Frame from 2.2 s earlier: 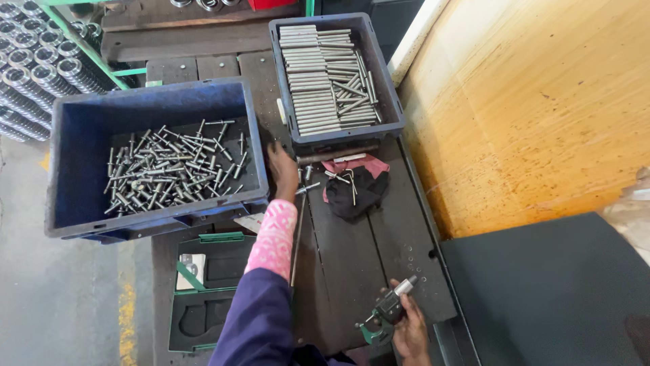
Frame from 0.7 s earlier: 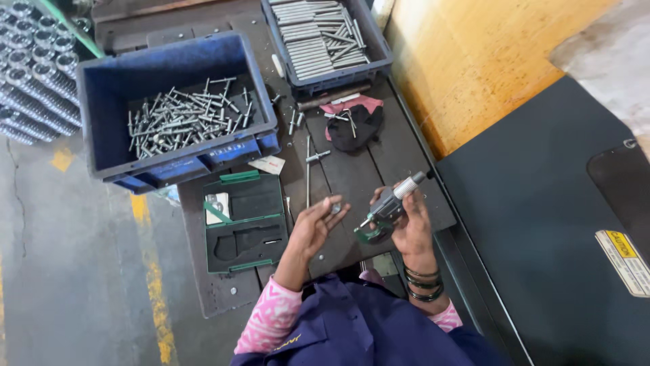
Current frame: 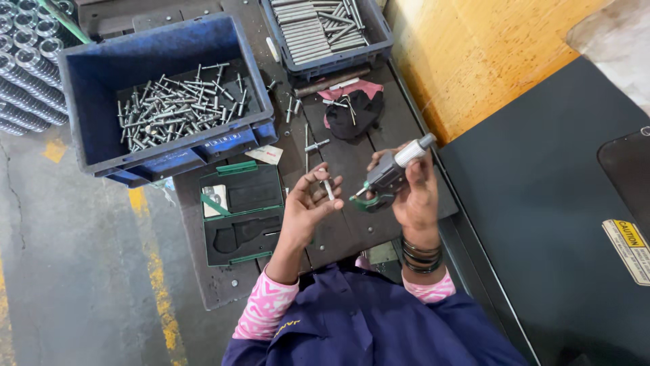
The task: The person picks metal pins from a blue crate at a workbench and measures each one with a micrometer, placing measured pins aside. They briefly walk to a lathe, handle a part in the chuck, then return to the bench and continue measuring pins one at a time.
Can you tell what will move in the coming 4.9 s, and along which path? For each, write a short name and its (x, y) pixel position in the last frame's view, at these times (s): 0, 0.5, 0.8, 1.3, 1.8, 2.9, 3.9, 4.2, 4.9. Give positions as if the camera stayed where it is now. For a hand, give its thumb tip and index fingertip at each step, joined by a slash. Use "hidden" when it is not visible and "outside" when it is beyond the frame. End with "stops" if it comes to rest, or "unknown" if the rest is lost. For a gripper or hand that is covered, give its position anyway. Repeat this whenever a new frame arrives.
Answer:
green and grey micrometer: (387, 174) (380, 174) (376, 181) (365, 186) (371, 186) stops
collared metal pin: (327, 186) (330, 192) (331, 195) (333, 195) (330, 195) (328, 200) (327, 203) (328, 204) (333, 205)
left hand: (338, 205)/(327, 176) (347, 221)/(333, 188) (348, 223)/(336, 191) (351, 224)/(337, 192) (353, 225)/(339, 193) (354, 227)/(339, 195) (354, 231)/(341, 199) stops
right hand: (416, 167)/(403, 150) (408, 162)/(392, 140) (401, 170)/(390, 150) (389, 178)/(377, 156) (398, 176)/(383, 158) (400, 179)/(381, 155) (401, 178)/(380, 159) stops

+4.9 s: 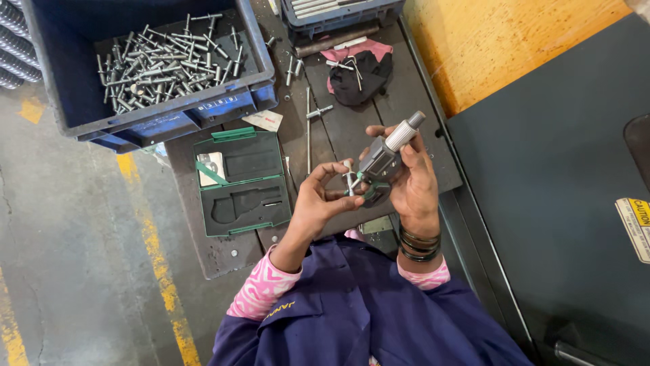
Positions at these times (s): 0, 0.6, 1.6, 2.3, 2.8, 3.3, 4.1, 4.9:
green and grey micrometer: (380, 161) (380, 158) (402, 184) (391, 181) (386, 160) (394, 158) (398, 158) (392, 147)
collared metal pin: (348, 178) (355, 165) (268, 37) (276, 47) stops
collared metal pin: (289, 70) (289, 70) hidden (300, 101) (338, 159) (343, 169) (341, 161) (341, 162)
left hand: (357, 200)/(346, 172) (357, 198)/(347, 170) (286, 70)/(270, 51) (307, 107)/(301, 100) (323, 157)/(338, 148) (338, 182)/(348, 146) (344, 163)/(332, 134) (347, 190)/(340, 136)
right hand: (409, 148)/(391, 131) (407, 141)/(389, 128) (422, 171)/(406, 163) (412, 165)/(396, 158) (415, 145)/(392, 134) (429, 144)/(402, 129) (429, 142)/(404, 130) (426, 143)/(416, 116)

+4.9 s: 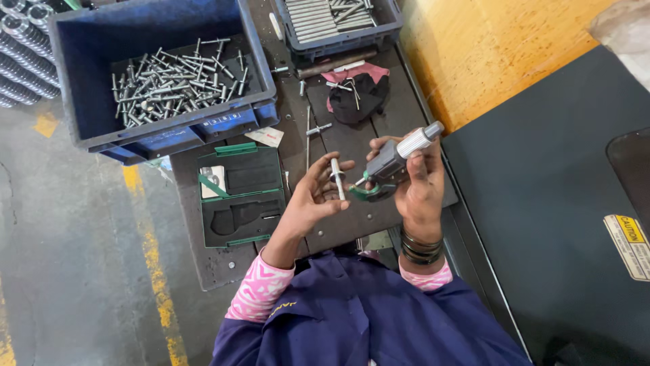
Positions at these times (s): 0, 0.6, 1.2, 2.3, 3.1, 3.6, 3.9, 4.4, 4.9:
green and grey micrometer: (387, 164) (382, 174) (387, 172) (384, 170) (382, 170) (395, 175) (398, 199) (394, 198) (388, 193)
collared metal pin: (338, 178) (351, 187) (352, 188) (352, 188) (351, 184) (344, 162) (330, 143) (305, 113) (282, 83)
collared metal pin: (302, 87) (302, 87) (302, 87) (302, 87) (302, 87) (302, 87) (302, 87) (316, 109) (329, 129)
left hand: (345, 206)/(338, 153) (354, 215)/(351, 158) (359, 213)/(356, 158) (356, 211)/(356, 165) (354, 210)/(355, 168) (349, 184)/(340, 155) (296, 111)/(273, 85) (292, 99)/(286, 94) (321, 149)/(321, 130)
right hand: (419, 160)/(410, 134) (412, 163)/(393, 145) (419, 166)/(401, 144) (412, 159)/(393, 133) (409, 156)/(392, 142) (419, 162)/(403, 150) (418, 186)/(403, 178) (413, 185)/(398, 178) (411, 178)/(391, 170)

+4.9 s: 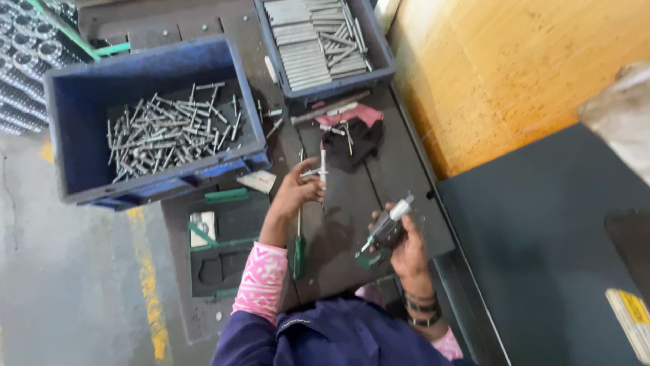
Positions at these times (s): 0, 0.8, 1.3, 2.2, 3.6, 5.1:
green and grey micrometer: (385, 231) (393, 218) (386, 223) (378, 215) (372, 213) (396, 216)
collared metal pin: (323, 171) (338, 222) (332, 234) (329, 238) (337, 238) (346, 216)
left hand: (318, 183)/(318, 164) (338, 215)/(341, 193) (335, 226)/(333, 205) (341, 248)/(334, 196) (348, 250)/(345, 198) (349, 225)/(346, 197)
right hand: (408, 216)/(388, 207) (422, 206)/(400, 188) (413, 211)/(391, 196) (403, 215)/(401, 184) (393, 207)/(385, 184) (419, 206)/(407, 192)

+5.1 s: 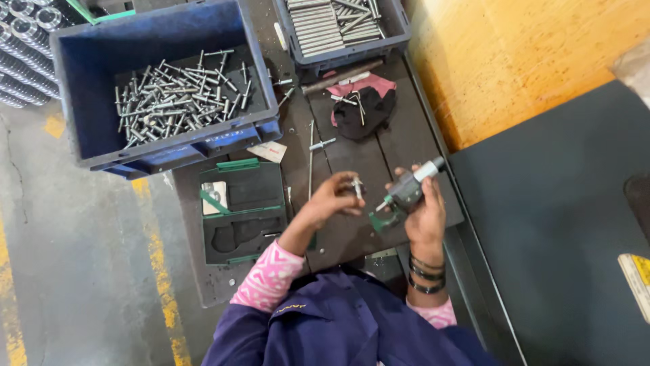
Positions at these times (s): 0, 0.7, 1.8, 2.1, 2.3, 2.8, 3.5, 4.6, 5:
green and grey micrometer: (405, 191) (407, 224) (387, 205) (398, 197) (394, 199) (386, 206) (390, 200) stops
collared metal pin: (357, 188) (301, 106) stops
collared metal pin: (342, 100) (342, 102) (339, 211) (350, 210) (354, 220) (354, 229) (356, 220) stops
left hand: (357, 200)/(354, 173) (343, 106)/(345, 105) (326, 195)/(341, 199) (352, 225)/(339, 188) (356, 233)/(341, 201) (359, 238)/(340, 210) (361, 232)/(340, 207) stops
right hand: (430, 180)/(417, 167) (429, 211)/(417, 200) (410, 197)/(400, 180) (430, 189)/(418, 171) (428, 198)/(413, 171) (420, 199)/(400, 180) (416, 194)/(408, 170) (416, 188)/(401, 167) (415, 188)/(403, 168)

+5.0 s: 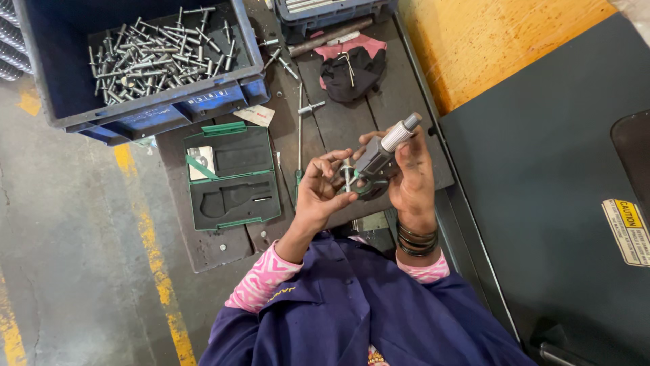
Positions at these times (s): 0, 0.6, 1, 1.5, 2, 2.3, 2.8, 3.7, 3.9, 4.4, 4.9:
green and grey micrometer: (375, 160) (375, 162) (380, 166) (376, 165) (373, 164) (385, 169) (412, 163) (385, 180) (381, 180) (377, 175) (390, 160)
collared metal pin: (347, 175) (347, 180) (346, 183) (346, 184) (348, 183) (357, 186) (338, 127) (284, 92) stops
collared metal pin: (312, 107) (312, 107) (312, 107) (312, 107) (312, 107) (312, 107) (312, 107) (328, 143) (342, 168) (333, 159) (338, 155)
left hand: (354, 197)/(333, 175) (354, 200)/(333, 179) (353, 202)/(332, 181) (353, 203)/(331, 183) (351, 202)/(331, 183) (365, 206)/(346, 185) (346, 145)/(331, 126) (328, 153)/(333, 148) (336, 172)/(344, 170) (340, 174)/(334, 148) (343, 193)/(343, 142)
right hand: (404, 147)/(393, 128) (402, 149)/(392, 133) (409, 152)/(393, 143) (402, 150)/(391, 129) (394, 149)/(388, 138) (410, 160)/(402, 145) (438, 150)/(424, 136) (404, 165)/(390, 160) (399, 166)/(387, 158) (398, 164)/(387, 152) (421, 164)/(416, 131)

